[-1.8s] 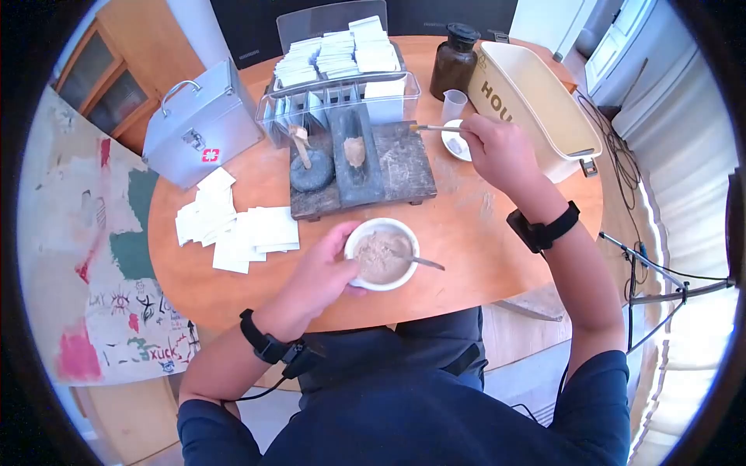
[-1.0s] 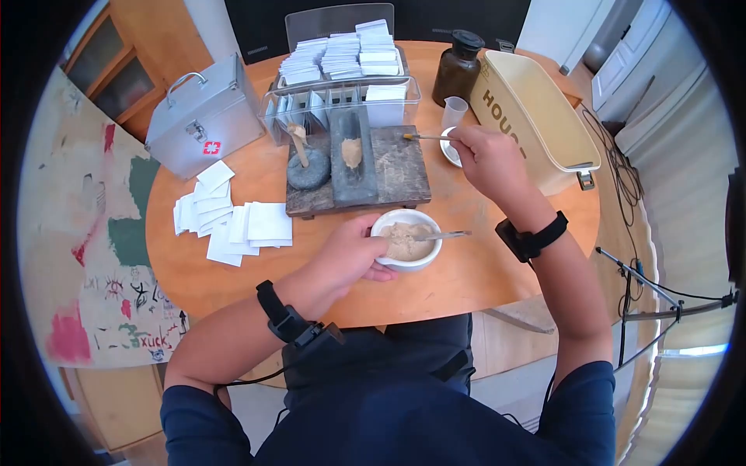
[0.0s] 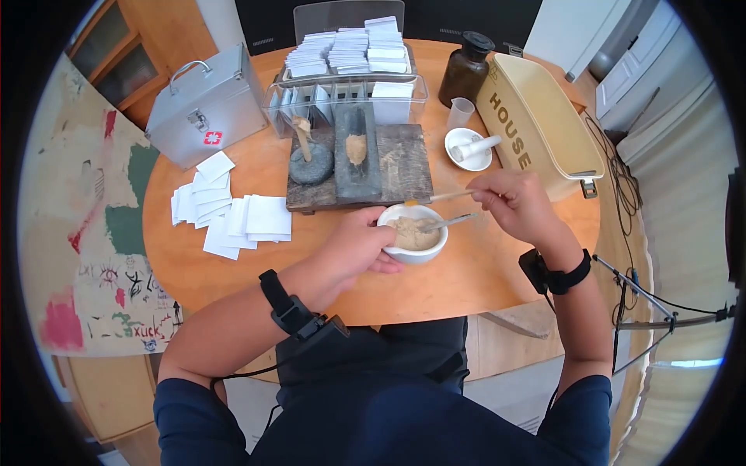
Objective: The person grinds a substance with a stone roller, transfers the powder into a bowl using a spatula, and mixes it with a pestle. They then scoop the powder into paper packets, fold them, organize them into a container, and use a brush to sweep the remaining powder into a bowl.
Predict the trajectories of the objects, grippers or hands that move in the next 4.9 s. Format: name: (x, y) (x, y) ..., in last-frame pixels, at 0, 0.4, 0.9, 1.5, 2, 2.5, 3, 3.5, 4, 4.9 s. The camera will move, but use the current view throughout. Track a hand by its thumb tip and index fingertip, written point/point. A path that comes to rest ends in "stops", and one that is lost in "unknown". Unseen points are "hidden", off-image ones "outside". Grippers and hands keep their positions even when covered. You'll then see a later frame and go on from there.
large white bowl of powder with spatula: (413, 234) (412, 233) (412, 233) (413, 233) (412, 233) (409, 234) (407, 233) (406, 233) (397, 234) (407, 234)
small wooden-handled brush: (446, 196) (450, 171) (454, 185) (449, 171) (434, 143) (434, 165) (436, 145) (416, 170) (412, 149) (454, 198)
left hand: (394, 239)/(401, 220) (393, 239)/(401, 221) (394, 239)/(404, 221) (395, 238)/(401, 219) (392, 240)/(402, 221) (388, 239)/(398, 219) (390, 239)/(398, 220) (386, 239)/(396, 219) (378, 239)/(386, 219) (386, 239)/(397, 219)
right hand: (476, 191)/(472, 186) (482, 174)/(478, 168) (484, 186)/(478, 181) (477, 182)/(473, 176) (460, 154)/(455, 149) (460, 176)/(455, 169) (461, 160)/(457, 153) (445, 176)/(441, 169) (437, 157)/(431, 152) (487, 204)/(480, 198)

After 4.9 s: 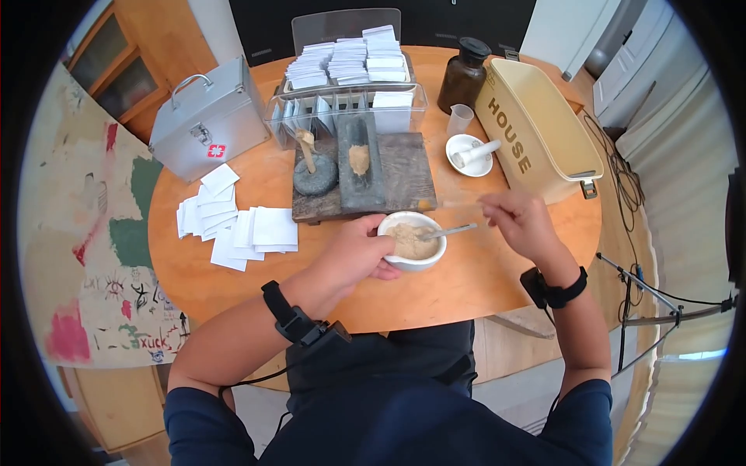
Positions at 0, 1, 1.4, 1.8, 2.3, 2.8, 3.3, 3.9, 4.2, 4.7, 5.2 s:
small wooden-handled brush: (457, 204) (429, 176) (420, 195) (418, 145) (436, 190) (446, 145) (441, 139) (415, 147) (421, 181) (436, 185) (454, 180)
right hand: (489, 209)/(482, 204) (461, 182)/(454, 178) (453, 194)/(445, 187) (440, 154)/(436, 150) (470, 197)/(462, 189) (468, 158)/(463, 154) (463, 150)/(459, 144) (436, 149)/(430, 144) (453, 180)/(446, 174) (463, 179)/(454, 172) (480, 182)/(473, 176)

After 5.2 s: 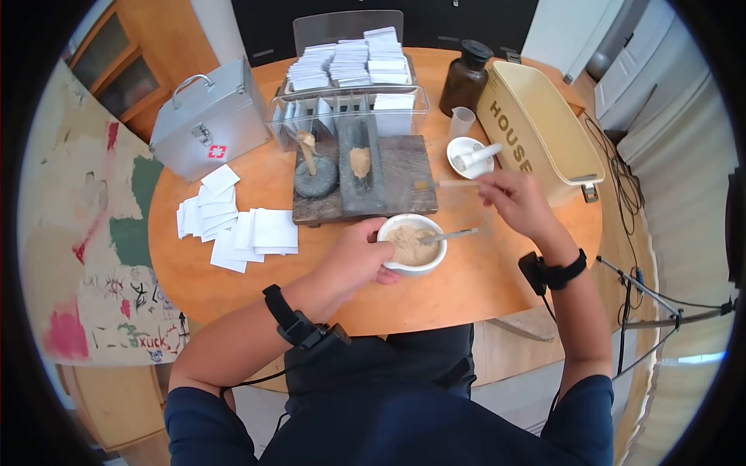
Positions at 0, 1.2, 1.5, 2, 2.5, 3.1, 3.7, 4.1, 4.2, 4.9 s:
large white bowl of powder with spatula: (411, 243) (317, 278) (258, 280) (259, 278) (265, 277) (267, 277) (268, 276) stops
small wooden-handled brush: (455, 183) (455, 248) (365, 263) (335, 240) (354, 241) (344, 247) (363, 253) (382, 255) (377, 252) (408, 247)
left hand: (391, 252)/(401, 230) (297, 294)/(301, 255) (243, 299)/(241, 261) (242, 296)/(242, 260) (245, 296)/(247, 259) (246, 295)/(248, 257) (247, 294)/(248, 258) stops
right hand: (480, 185)/(474, 180) (476, 259)/(470, 244) (394, 281)/(381, 263) (350, 271)/(345, 251) (362, 272)/(355, 257) (346, 277)/(343, 266) (369, 287)/(362, 278) (381, 291)/(376, 284) (378, 285)/(377, 282) (400, 277)/(400, 269)

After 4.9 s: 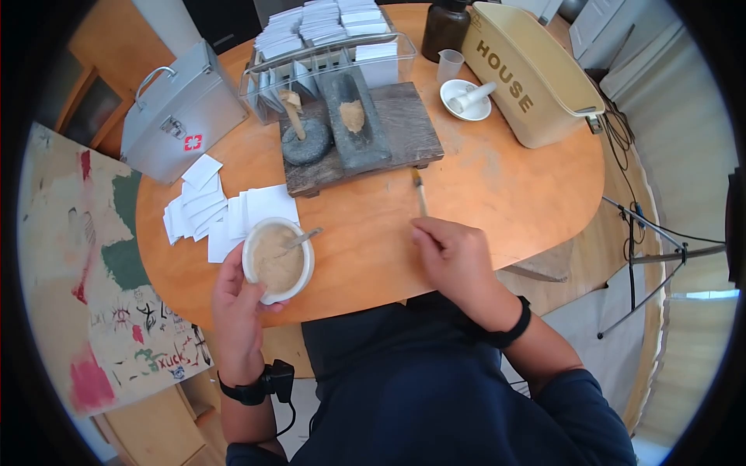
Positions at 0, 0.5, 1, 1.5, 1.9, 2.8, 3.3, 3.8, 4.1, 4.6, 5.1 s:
large white bowl of powder with spatula: (277, 259) (277, 257) (274, 257) (268, 253) (276, 255) (273, 253) (271, 252) (257, 255) (251, 256) (254, 253) (318, 246)
small wooden-handled brush: (422, 198) (429, 203) (423, 215) (422, 220) (436, 207) (471, 188) (490, 182) (461, 205) (433, 224) (394, 230) (482, 195)
left hand: (258, 282)/(251, 242) (259, 283)/(250, 242) (256, 282)/(247, 243) (251, 278)/(243, 240) (256, 278)/(249, 240) (251, 277)/(244, 239) (251, 278)/(243, 239) (239, 281)/(230, 244) (234, 282)/(224, 246) (238, 279)/(228, 242) (296, 270)/(290, 227)
right hand: (419, 232)/(417, 224) (428, 240)/(423, 236) (430, 254)/(428, 251) (443, 256)/(439, 253) (457, 239)/(453, 235) (493, 222)/(486, 219) (514, 210)/(508, 196) (482, 231)/(478, 217) (463, 243)/(459, 233) (428, 250)/(424, 238) (497, 219)/(496, 209)

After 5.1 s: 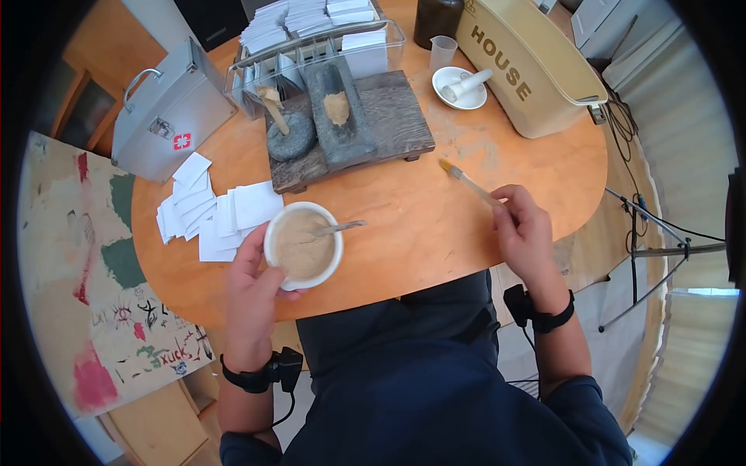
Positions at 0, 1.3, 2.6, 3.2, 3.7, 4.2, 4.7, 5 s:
large white bowl of powder with spatula: (303, 245) (391, 205) stops
small wooden-handled brush: (476, 189) (512, 181) (534, 184) (558, 198) (558, 203) (536, 198) (508, 187) (508, 184)
small white mortar with pestle: (459, 89) (459, 89) (459, 89) (469, 86) (466, 74) (383, 62) (229, 197) (234, 207)
left hand: (281, 270)/(276, 225) (368, 223)/(366, 180) (468, 120)/(454, 79) (492, 108)/(457, 77) (486, 98)/(456, 59) (413, 97)/(368, 29) (253, 236)/(214, 162) (252, 236)/(216, 180)
right hand: (492, 214)/(491, 203) (535, 201)/(534, 194) (559, 197)/(557, 193) (579, 212)/(578, 209) (579, 217)/(578, 215) (562, 208)/(561, 208) (536, 195)/(535, 197) (537, 193)/(535, 194)

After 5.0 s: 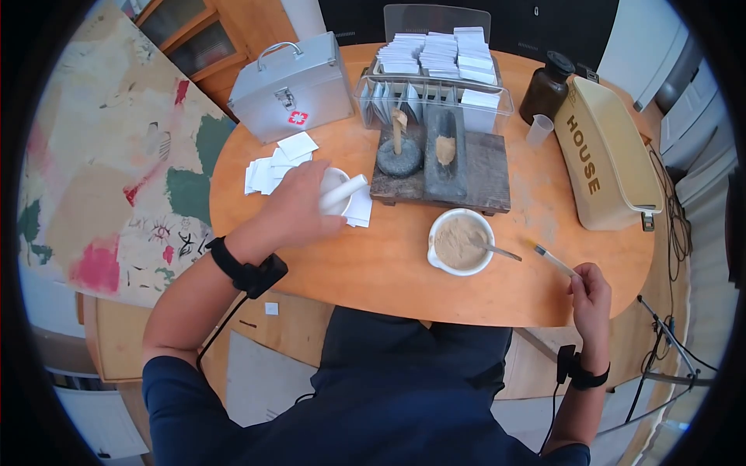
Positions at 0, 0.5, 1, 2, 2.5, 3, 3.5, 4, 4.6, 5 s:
small wooden-handled brush: (556, 261) (566, 249) (575, 219) (529, 151) (533, 188) (537, 192) (537, 231) (531, 229) (531, 207) (525, 208)
small white mortar with pestle: (332, 192) (335, 152) stops
left hand: (339, 221)/(326, 164) (342, 173)/(331, 131) (334, 168)/(328, 131) (314, 243)/(313, 233) stops
right hand: (577, 277)/(575, 277) (585, 269)/(584, 268) (589, 238)/(590, 235) (547, 168)/(543, 167) (555, 194)/(541, 187) (559, 209)/(551, 202) (549, 249)/(549, 247) (545, 249)/(545, 245) (536, 237)/(533, 228) (540, 223)/(538, 222)

